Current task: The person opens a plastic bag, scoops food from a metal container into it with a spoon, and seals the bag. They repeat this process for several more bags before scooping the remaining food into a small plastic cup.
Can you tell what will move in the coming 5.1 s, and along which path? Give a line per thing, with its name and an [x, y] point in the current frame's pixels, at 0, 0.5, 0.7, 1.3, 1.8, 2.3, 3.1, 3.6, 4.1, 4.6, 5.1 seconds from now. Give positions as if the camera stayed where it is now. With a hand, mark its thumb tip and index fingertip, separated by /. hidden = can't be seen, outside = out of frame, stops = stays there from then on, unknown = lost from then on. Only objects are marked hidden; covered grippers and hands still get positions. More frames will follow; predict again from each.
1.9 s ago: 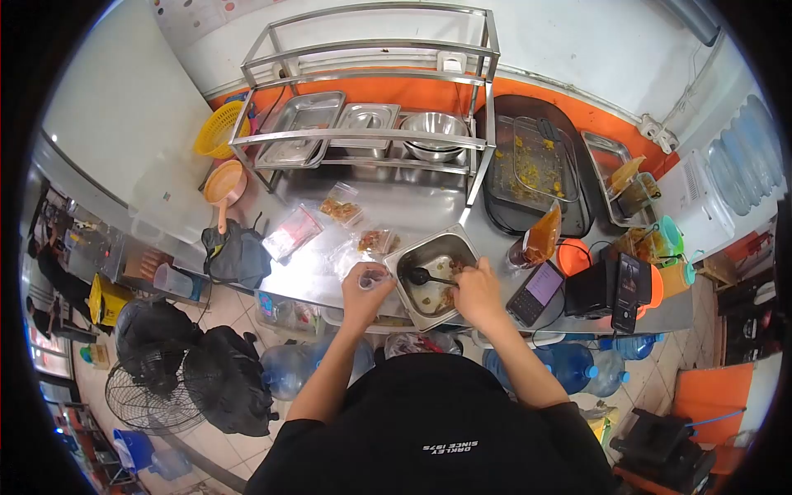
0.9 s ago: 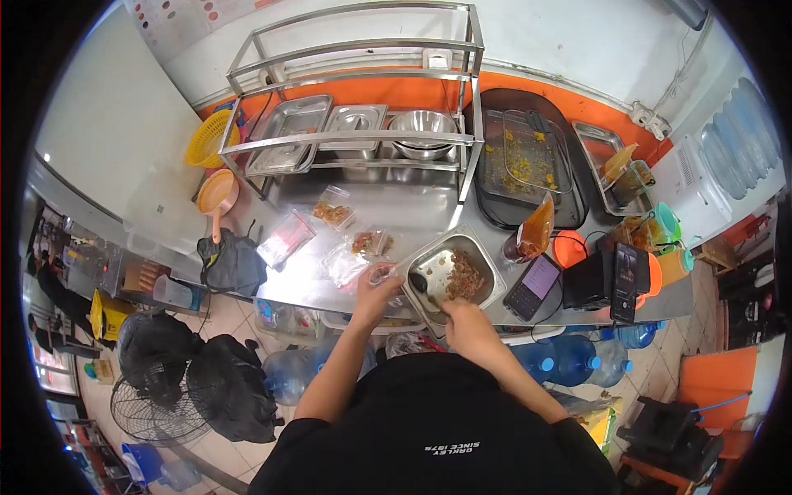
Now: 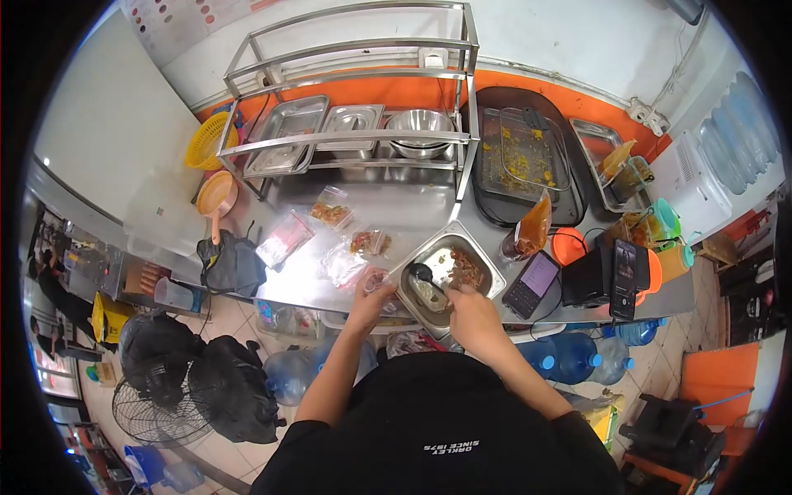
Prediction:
black spoon: [429, 278] [420, 276] [427, 286] [417, 289] [422, 289] [445, 248] [424, 285] [424, 288] [448, 262] [451, 256] [436, 290]
right hand: [459, 313]/[448, 298] [451, 311]/[444, 303] [451, 314]/[445, 308] [456, 317]/[444, 299] [455, 309]/[452, 303] [466, 285]/[462, 270] [448, 297]/[443, 290] [448, 304]/[445, 301] [467, 288]/[464, 283] [471, 288]/[466, 276] [466, 302]/[461, 295]

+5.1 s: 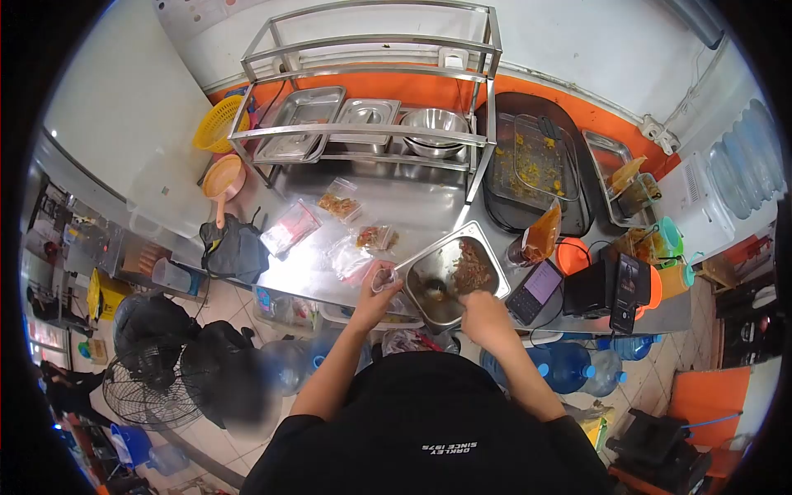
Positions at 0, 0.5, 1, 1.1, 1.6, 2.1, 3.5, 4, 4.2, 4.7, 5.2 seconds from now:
black spoon: [442, 290] [449, 261] [432, 273] [438, 287] [434, 284] [440, 294] [467, 282] [467, 280] [471, 279] [453, 299] [481, 268]
small clear plastic bag: [382, 278] [379, 274] [380, 275] [379, 273] [379, 274] [380, 272] [405, 281] [405, 281] [405, 281] [398, 277] [410, 286]
left hand: [401, 279]/[396, 270] [398, 274]/[392, 267] [398, 275]/[393, 268] [398, 273]/[393, 266] [399, 274]/[393, 267] [400, 273]/[394, 266] [420, 279]/[416, 271] [421, 278]/[416, 270] [421, 279]/[417, 271] [417, 276]/[411, 268] [425, 282]/[420, 276]
right hand: [471, 304]/[466, 296] [474, 286]/[470, 273] [458, 293]/[452, 283] [464, 304]/[457, 298] [468, 304]/[463, 297] [470, 313]/[465, 306] [489, 301]/[487, 301] [488, 300]/[487, 301] [490, 301]/[487, 301] [481, 309]/[477, 308] [496, 291]/[495, 293]

